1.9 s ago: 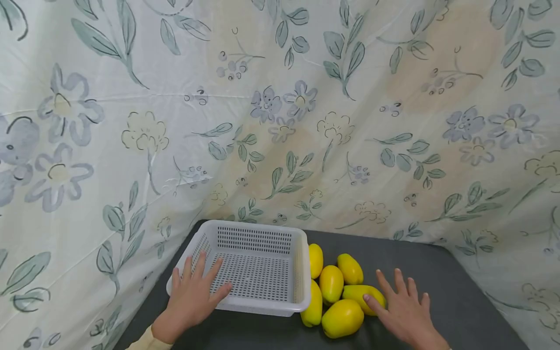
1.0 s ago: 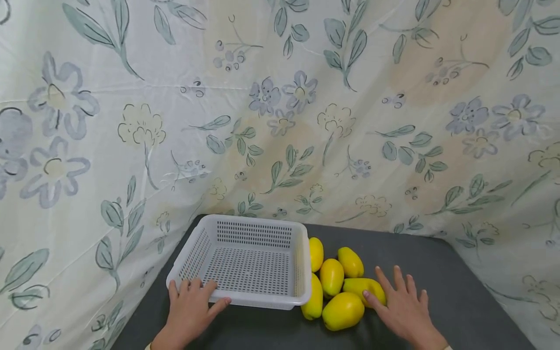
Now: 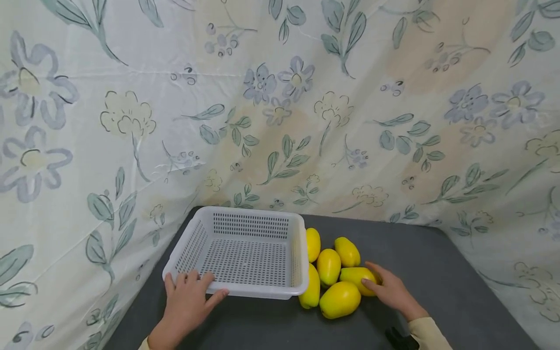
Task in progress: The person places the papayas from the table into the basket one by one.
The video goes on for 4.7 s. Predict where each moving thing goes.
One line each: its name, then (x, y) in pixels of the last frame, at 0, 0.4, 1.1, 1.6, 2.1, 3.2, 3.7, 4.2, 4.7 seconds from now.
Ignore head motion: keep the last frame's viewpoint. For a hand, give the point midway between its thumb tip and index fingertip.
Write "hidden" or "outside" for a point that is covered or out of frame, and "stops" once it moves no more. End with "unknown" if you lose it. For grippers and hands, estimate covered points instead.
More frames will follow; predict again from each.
yellow papaya: (359, 280) (360, 279) (323, 232) (263, 259) (262, 269) stops
right hand: (365, 272) (366, 272) (330, 226) (264, 253) (262, 264) (319, 223) (367, 233) (362, 239) (348, 245)

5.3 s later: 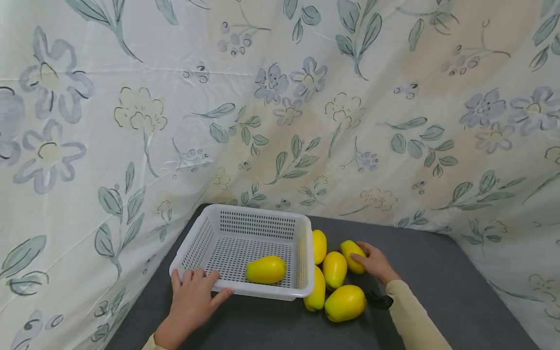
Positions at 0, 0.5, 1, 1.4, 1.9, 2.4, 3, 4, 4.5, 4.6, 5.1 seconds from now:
yellow papaya: (353, 256) (356, 234) (310, 218) (282, 227) (269, 245) (270, 253) stops
right hand: (357, 249) (359, 227) (312, 212) (283, 222) (269, 242) (268, 249) (311, 215) (377, 250) (354, 269) (352, 274) (349, 288)

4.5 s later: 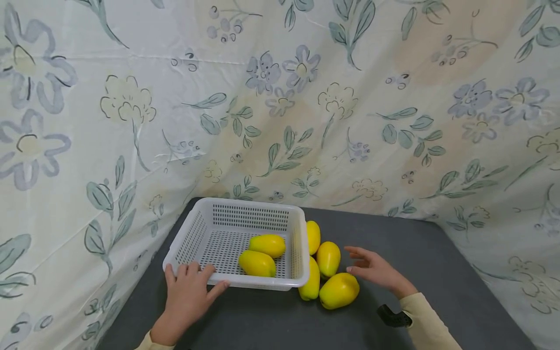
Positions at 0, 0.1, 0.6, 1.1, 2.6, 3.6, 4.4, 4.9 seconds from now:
plump yellow papaya: (339, 291) (339, 291) (339, 290) (342, 291) (323, 225) (273, 250) (222, 246) (222, 246)
right hand: (348, 259) (346, 264) (342, 278) (346, 279) (331, 218) (278, 242) (267, 260) (290, 231)

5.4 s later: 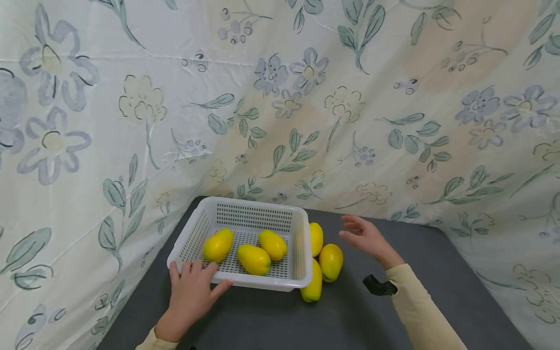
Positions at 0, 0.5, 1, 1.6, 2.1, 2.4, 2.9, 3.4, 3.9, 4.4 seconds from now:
yellow papaya: (331, 262) (331, 262) (331, 264) (331, 264) (342, 262) (354, 254) (345, 228) (313, 225) (293, 240) (281, 255)
right hand: (342, 226) (348, 244) (337, 252) (332, 253) (343, 252) (355, 243) (347, 216) (315, 214) (293, 229) (276, 245)

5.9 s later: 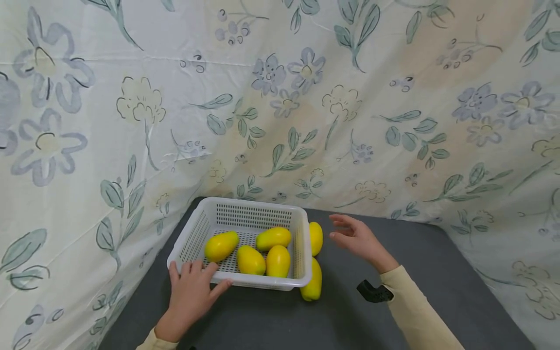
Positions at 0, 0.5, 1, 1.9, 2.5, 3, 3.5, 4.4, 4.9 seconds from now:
yellow papaya: (312, 280) (312, 280) (312, 280) (312, 282) (313, 282) (337, 277) (353, 262) (308, 230) (286, 241)
right hand: (331, 226) (340, 248) (324, 265) (310, 267) (311, 266) (339, 264) (359, 249) (312, 216) (286, 229)

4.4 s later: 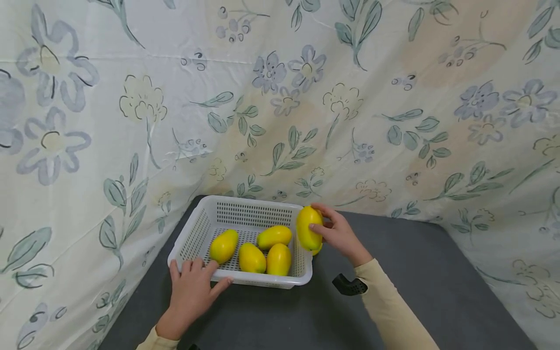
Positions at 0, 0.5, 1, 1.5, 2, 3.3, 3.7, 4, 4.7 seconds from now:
yellow papaya: (309, 228) (286, 239) (276, 253) (268, 254) stops
right hand: (313, 215) (286, 228) (274, 241) (271, 242) (275, 238) (340, 228) (336, 229) (329, 230) (316, 228)

